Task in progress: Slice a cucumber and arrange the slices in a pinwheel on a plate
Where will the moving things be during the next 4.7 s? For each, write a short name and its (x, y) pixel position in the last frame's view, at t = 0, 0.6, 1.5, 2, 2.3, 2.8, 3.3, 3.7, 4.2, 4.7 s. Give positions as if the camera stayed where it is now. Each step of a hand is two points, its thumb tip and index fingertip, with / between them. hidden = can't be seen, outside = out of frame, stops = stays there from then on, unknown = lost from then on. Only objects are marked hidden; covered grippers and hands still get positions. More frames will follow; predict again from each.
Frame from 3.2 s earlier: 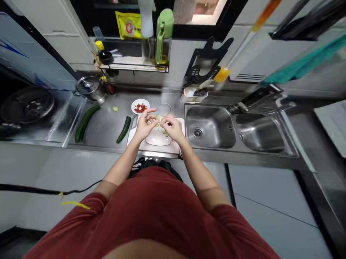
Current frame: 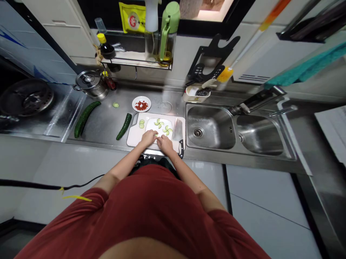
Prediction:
thin cucumber slice: (142, 126) (142, 126) (143, 126) (155, 125) (156, 123) (158, 117) (157, 111) (156, 111) (156, 112) (158, 122)
left hand: (157, 137)/(158, 134) (150, 131)/(151, 130) (143, 127)/(142, 125) (154, 126)/(153, 122) (155, 120)/(154, 119) (156, 111)/(160, 112) (158, 114)/(155, 104) (160, 115)/(155, 102) (160, 116)/(157, 106) (157, 124)/(156, 121)
right hand: (158, 141)/(157, 140) (158, 141)/(158, 141) (159, 140)/(158, 139) (158, 127)/(157, 126) (158, 122)/(157, 123) (161, 116)/(159, 115) (160, 117)/(158, 116) (161, 116)/(159, 116) (160, 115)/(161, 117) (160, 121)/(160, 122)

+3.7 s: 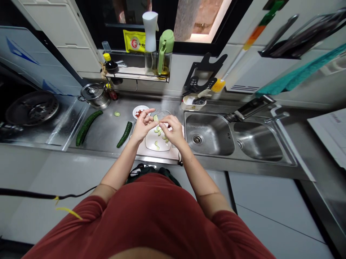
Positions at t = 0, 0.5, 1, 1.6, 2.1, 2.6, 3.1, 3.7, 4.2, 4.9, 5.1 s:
thin cucumber slice: (156, 119) (155, 120) (158, 129) (157, 143) stops
left hand: (159, 123)/(155, 110) (160, 123)/(156, 114) (157, 132)/(156, 129) (156, 145)/(155, 144) (155, 146)/(156, 145) (156, 147)/(157, 146) stops
right hand: (160, 123)/(158, 124) (160, 122)/(160, 124) (160, 129)/(159, 129) (159, 143)/(159, 143) stops

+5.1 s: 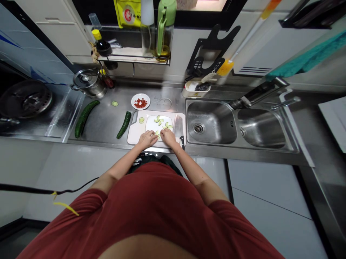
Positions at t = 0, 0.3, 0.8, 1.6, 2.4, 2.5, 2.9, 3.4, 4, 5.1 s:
thin cucumber slice: (142, 120) (142, 120) (142, 120) (142, 120) (142, 120) (143, 120) (152, 119) stops
left hand: (157, 139)/(158, 137) (158, 139)/(158, 137) (158, 138)/(157, 138) (147, 125)/(147, 125) (142, 122)/(142, 120) (143, 121)/(143, 119) (152, 120)/(150, 117) (153, 115)/(154, 118) (155, 120)/(155, 116) (152, 122)/(153, 117)
right hand: (161, 134)/(161, 135) (161, 134)/(161, 135) (161, 134)/(161, 135) (163, 132)/(162, 132) (164, 133)/(162, 133) (164, 132)/(162, 132) (161, 124)/(159, 120) (159, 121)/(156, 120) (157, 122)/(155, 122) (154, 124)/(154, 126)

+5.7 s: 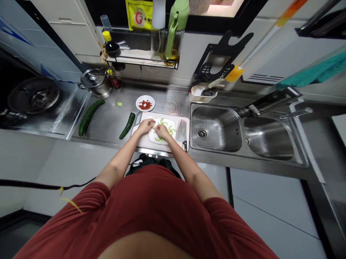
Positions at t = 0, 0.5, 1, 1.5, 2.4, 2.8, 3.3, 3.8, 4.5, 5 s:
left hand: (152, 126)/(155, 123) (152, 125)/(156, 123) (153, 128)/(154, 126) (153, 128)/(154, 126) (153, 128)/(153, 125) (153, 128)/(154, 125) (153, 128)/(153, 125) (143, 124)/(143, 120) (146, 123)/(144, 121) (150, 118)/(149, 116)

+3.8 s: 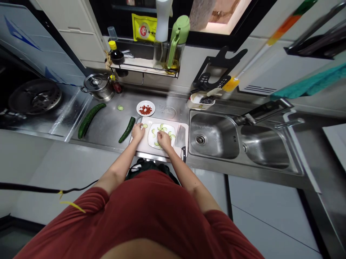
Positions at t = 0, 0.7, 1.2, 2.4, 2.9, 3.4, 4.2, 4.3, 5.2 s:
thin cucumber slice: (145, 126) (145, 125) (150, 123) (163, 120) (163, 119) (159, 117) (156, 123) (156, 124) (153, 131)
left hand: (143, 128)/(143, 125) (146, 127)/(144, 125) (150, 123)/(149, 121) (160, 115)/(162, 123) (162, 121)/(162, 116) (162, 121)/(159, 112) (159, 125)/(155, 121) (157, 127)/(155, 123) (151, 133)/(151, 132)
right hand: (159, 134)/(157, 134) (159, 136)/(157, 135) (160, 134)/(158, 133) (166, 118)/(166, 121) (166, 120)/(166, 123) (165, 120)/(166, 125) (161, 122)/(162, 125) (160, 124)/(162, 127) (156, 132)/(156, 132)

